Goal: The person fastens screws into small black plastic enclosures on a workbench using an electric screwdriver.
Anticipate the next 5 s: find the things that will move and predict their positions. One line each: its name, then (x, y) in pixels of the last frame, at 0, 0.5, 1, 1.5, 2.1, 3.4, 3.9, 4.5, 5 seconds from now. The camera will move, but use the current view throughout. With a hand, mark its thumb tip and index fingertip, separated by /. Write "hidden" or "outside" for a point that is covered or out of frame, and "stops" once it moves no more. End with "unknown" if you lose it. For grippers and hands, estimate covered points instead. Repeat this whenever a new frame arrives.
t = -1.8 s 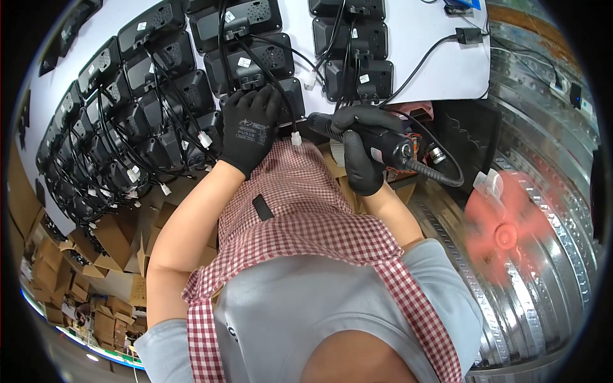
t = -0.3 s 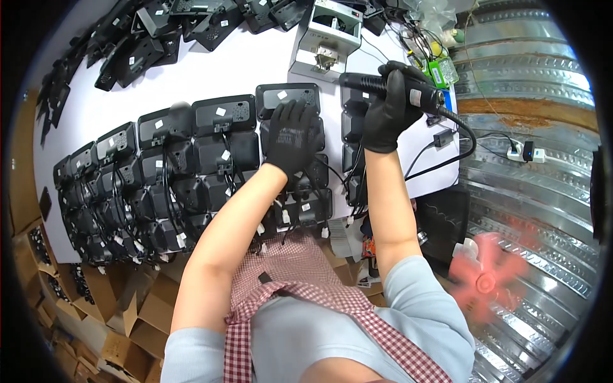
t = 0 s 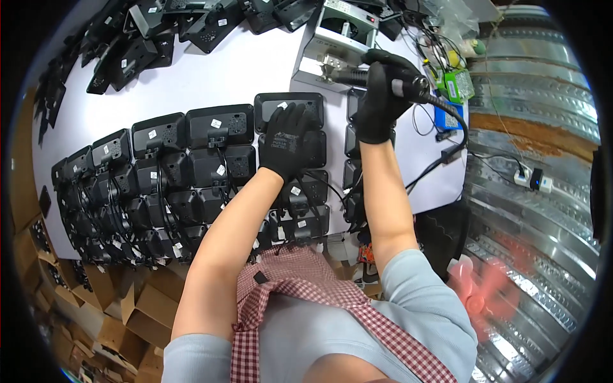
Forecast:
black corded electric screwdriver: (385, 82) (356, 85) (293, 83) (271, 87) (406, 116) (337, 68) (255, 51) (286, 119) (282, 148)
left hand: (314, 137)/(311, 112) (314, 132)/(314, 111) (317, 128)/(315, 109) (313, 126)/(309, 111) (291, 109)/(290, 95) (254, 93)/(248, 85) (306, 139)/(304, 115) (314, 128)/(314, 120) (300, 136)/(309, 125)
right hand: (362, 65)/(370, 56) (351, 68)/(360, 53) (273, 78)/(274, 66) (252, 89)/(250, 80) (415, 104)/(415, 96) (327, 53)/(341, 36) (234, 63)/(232, 49) (273, 111)/(281, 89) (254, 135)/(251, 126)

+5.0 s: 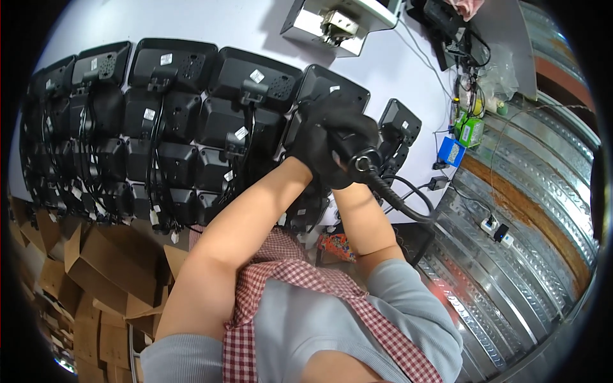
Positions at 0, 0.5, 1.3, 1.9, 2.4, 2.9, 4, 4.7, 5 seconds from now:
black corded electric screwdriver: (347, 146) (413, 69) (366, 146) (385, 118) (404, 84) (353, 192) (399, 80) (337, 207) (338, 202)
left hand: (353, 132)/(360, 123) (351, 128)/(352, 105) (336, 165)/(339, 139) (334, 164)/(336, 133) (336, 163)/(338, 132) (336, 173)/(340, 153) (332, 178)/(339, 150) (324, 198)/(336, 175) (324, 198)/(332, 174)
right hand: (315, 115)/(320, 104) (412, 48)/(427, 37) (355, 139)/(370, 118) (369, 103)/(378, 86) (381, 61)/(397, 48) (319, 183)/(335, 167) (380, 50)/(398, 38) (320, 211)/(339, 183) (309, 206)/(319, 189)

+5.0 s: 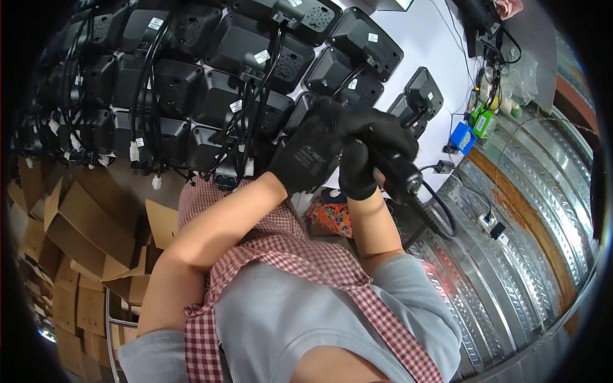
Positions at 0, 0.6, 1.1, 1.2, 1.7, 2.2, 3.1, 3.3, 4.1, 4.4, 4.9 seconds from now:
black corded electric screwdriver: (374, 148) (411, 118) (526, 66) (531, 33) (482, 29) (460, 50) (379, 152) (377, 152) (362, 151) (467, 86) (458, 59)
left hand: (340, 153)/(353, 127) (334, 157)/(351, 130) (338, 158)/(348, 133) (337, 157)/(349, 131) (335, 155)/(349, 131) (337, 155)/(351, 132) (338, 157)/(347, 140) (340, 157)/(346, 137) (338, 158)/(348, 136) (335, 153)/(347, 130) (337, 151)/(351, 130)
right hand: (337, 149)/(353, 129) (412, 113)/(431, 99) (542, 73)/(558, 84) unknown

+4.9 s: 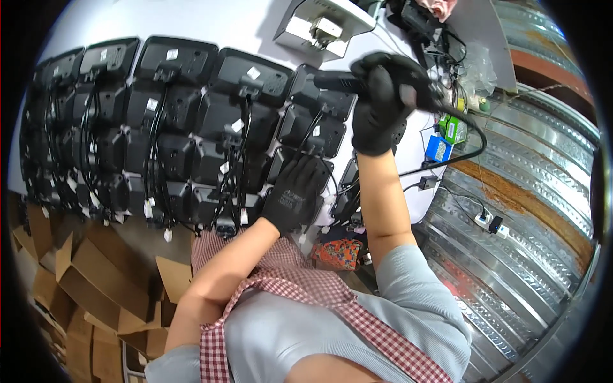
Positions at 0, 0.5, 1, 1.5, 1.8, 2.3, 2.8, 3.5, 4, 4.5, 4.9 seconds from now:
black corded electric screwdriver: (379, 89) (335, 212) (335, 217) (424, 25) (436, 70) (371, 34) (347, 178) (327, 220) (301, 230) (383, 57) (361, 175)
left hand: (315, 192)/(323, 171) (318, 195)/(322, 174) (320, 194)/(324, 173) (315, 193)/(321, 172) (315, 193)/(321, 170) (315, 191)/(323, 172) (318, 197)/(323, 169) (320, 196)/(323, 174) (318, 197)/(328, 173) (313, 190)/(321, 168) (310, 221)/(320, 205)
right hand: (373, 70)/(389, 53) (309, 213)/(324, 194) (316, 217)/(330, 197) (432, 6)/(439, 10) (454, 60)/(460, 56) (343, 19)/(350, 11) (343, 176)/(356, 152) (294, 221)/(303, 208) (275, 231)/(269, 218) (373, 36)/(386, 26) (366, 163)/(376, 145)

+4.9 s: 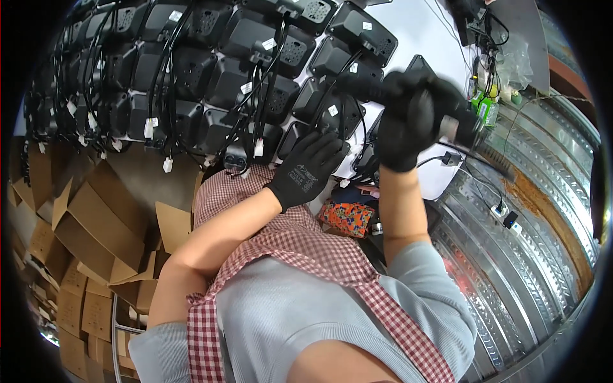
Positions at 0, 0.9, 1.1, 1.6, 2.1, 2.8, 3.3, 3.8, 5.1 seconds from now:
black corded electric screwdriver: (410, 107) (417, 133) (500, 22) (479, 21) outside (363, 166) (351, 172) (334, 166) (353, 206)
left hand: (331, 168)/(346, 151) (330, 171)/(345, 149) (329, 170)/(340, 152) (328, 171)/(341, 152) (327, 171)/(340, 150) (331, 169)/(344, 147) (333, 170)/(343, 148) (340, 181)/(349, 158) (335, 171)/(347, 150)
right hand: (417, 94)/(429, 78) (425, 130)/(444, 111) (512, 10)/(506, 7) (500, 13)/(501, 13) outside (343, 169)/(367, 148) (323, 167)/(334, 154) (316, 160)/(310, 145) (319, 204)/(329, 188)

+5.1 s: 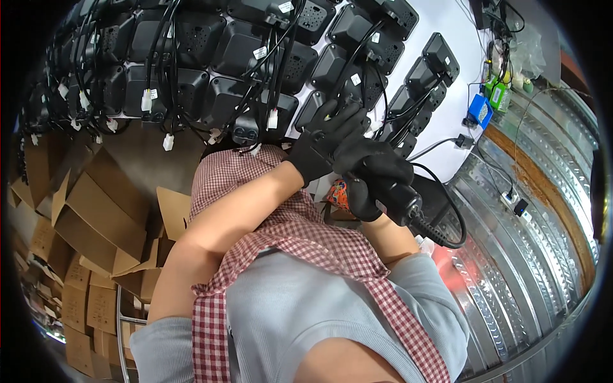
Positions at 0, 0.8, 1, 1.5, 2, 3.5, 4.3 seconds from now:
black corded electric screwdriver: (381, 184) (407, 183) (409, 196) (406, 202) (403, 210) (454, 101) outside
left hand: (352, 148)/(365, 126) (300, 135)/(308, 137) (297, 124)/(309, 126) (286, 137)/(300, 142) (288, 142)/(301, 153) (320, 146)/(331, 133) outside
right hand: (343, 182)/(356, 163) (425, 202)/(449, 172) (425, 225)/(456, 192) (441, 226)/(465, 196) (441, 230)/(461, 202) (450, 85)/(451, 70) outside

